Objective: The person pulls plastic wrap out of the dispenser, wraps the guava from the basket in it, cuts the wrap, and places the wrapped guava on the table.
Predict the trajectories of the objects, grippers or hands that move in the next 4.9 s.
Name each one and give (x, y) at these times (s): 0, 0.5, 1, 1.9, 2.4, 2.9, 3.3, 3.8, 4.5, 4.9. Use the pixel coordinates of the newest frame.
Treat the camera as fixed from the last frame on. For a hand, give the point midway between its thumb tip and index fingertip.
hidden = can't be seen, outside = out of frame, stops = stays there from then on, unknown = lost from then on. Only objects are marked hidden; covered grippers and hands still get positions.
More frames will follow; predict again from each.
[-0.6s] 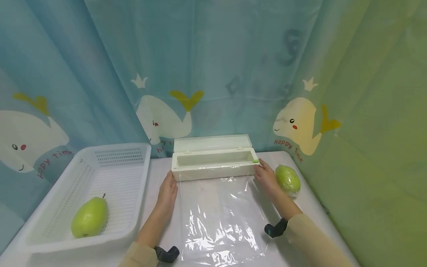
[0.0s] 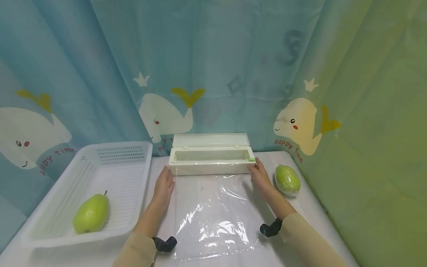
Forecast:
green guava: (91, 214) (91, 214) (91, 214) (91, 214) (97, 213) (96, 208) (85, 199) (94, 192) (133, 188) (159, 187)
left hand: (165, 168) (157, 184) (93, 190) (77, 191) (81, 194) (92, 196) (80, 192) (81, 190) (118, 189) (145, 188)
right hand: (254, 162) (229, 159) (167, 176) (123, 183) (93, 206) unknown

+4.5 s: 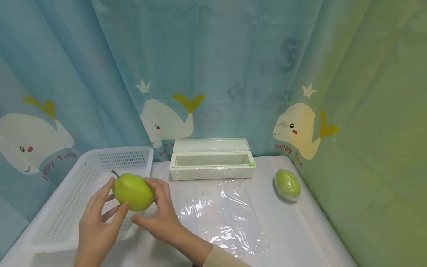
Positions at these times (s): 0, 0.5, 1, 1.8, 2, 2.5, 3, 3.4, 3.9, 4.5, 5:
green guava: (133, 191) (160, 191) (186, 194) (212, 209) (215, 212) (218, 216) (216, 217) (215, 216) stops
left hand: (119, 193) (145, 192) (172, 195) (202, 209) (205, 213) (207, 216) (206, 218) (205, 217) (200, 217) (185, 265) (179, 260)
right hand: (137, 197) (160, 191) (188, 196) (213, 211) (216, 214) (219, 218) (219, 218) (220, 216) (228, 211) (253, 249) (256, 246)

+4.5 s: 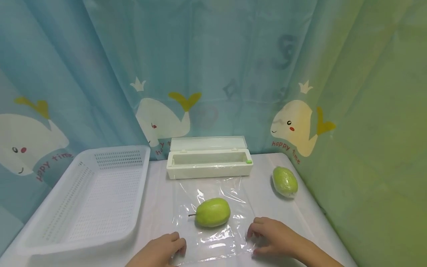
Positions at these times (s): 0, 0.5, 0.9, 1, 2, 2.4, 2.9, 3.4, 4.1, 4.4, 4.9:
clear plastic wrap sheet: (213, 220) (213, 218) (210, 205) (210, 204) (210, 202) (210, 200) (210, 200) (210, 200) (210, 200) (210, 199) (211, 197)
left hand: (182, 264) (177, 259) (173, 222) (174, 217) (225, 203) (223, 200) (222, 199) (220, 198) (201, 236) (197, 224) (207, 215)
right hand: (251, 247) (254, 244) (246, 211) (243, 206) (233, 195) (245, 187) (234, 205) (217, 211) (217, 211) stops

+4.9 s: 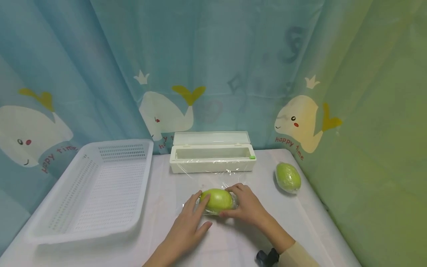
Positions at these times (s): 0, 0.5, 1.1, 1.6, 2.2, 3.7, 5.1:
green guava: (216, 200) (218, 197) (217, 196) (216, 194) (214, 191) (216, 189) (217, 188)
clear plastic wrap sheet: (214, 192) (215, 191) (215, 189) (216, 188) (214, 186) (215, 184) (218, 183)
left hand: (210, 210) (221, 198) (217, 186) (214, 183) (209, 175) (213, 178) (214, 176)
right hand: (222, 204) (224, 200) (224, 190) (219, 196) (216, 194) (215, 190) (234, 189)

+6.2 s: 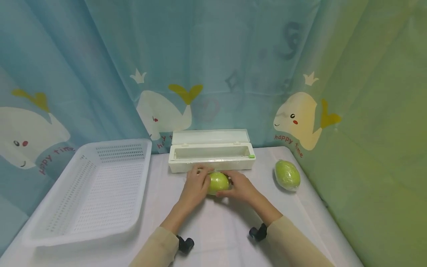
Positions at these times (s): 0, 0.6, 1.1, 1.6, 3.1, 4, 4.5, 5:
green guava: (216, 183) (217, 181) (214, 177) stops
left hand: (211, 171) (212, 171) (210, 168) (209, 173) (174, 162) (177, 157) stops
right hand: (218, 185) (219, 180) (219, 179) (220, 175) (237, 161) (249, 156) (247, 157) (241, 157)

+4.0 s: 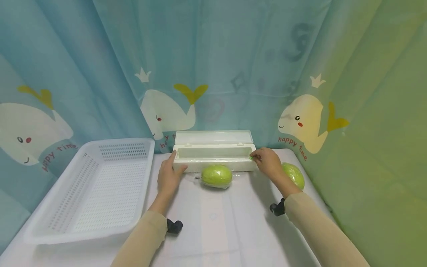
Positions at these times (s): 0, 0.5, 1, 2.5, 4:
right hand: (252, 158) (251, 158) (245, 159) (226, 158) (178, 158)

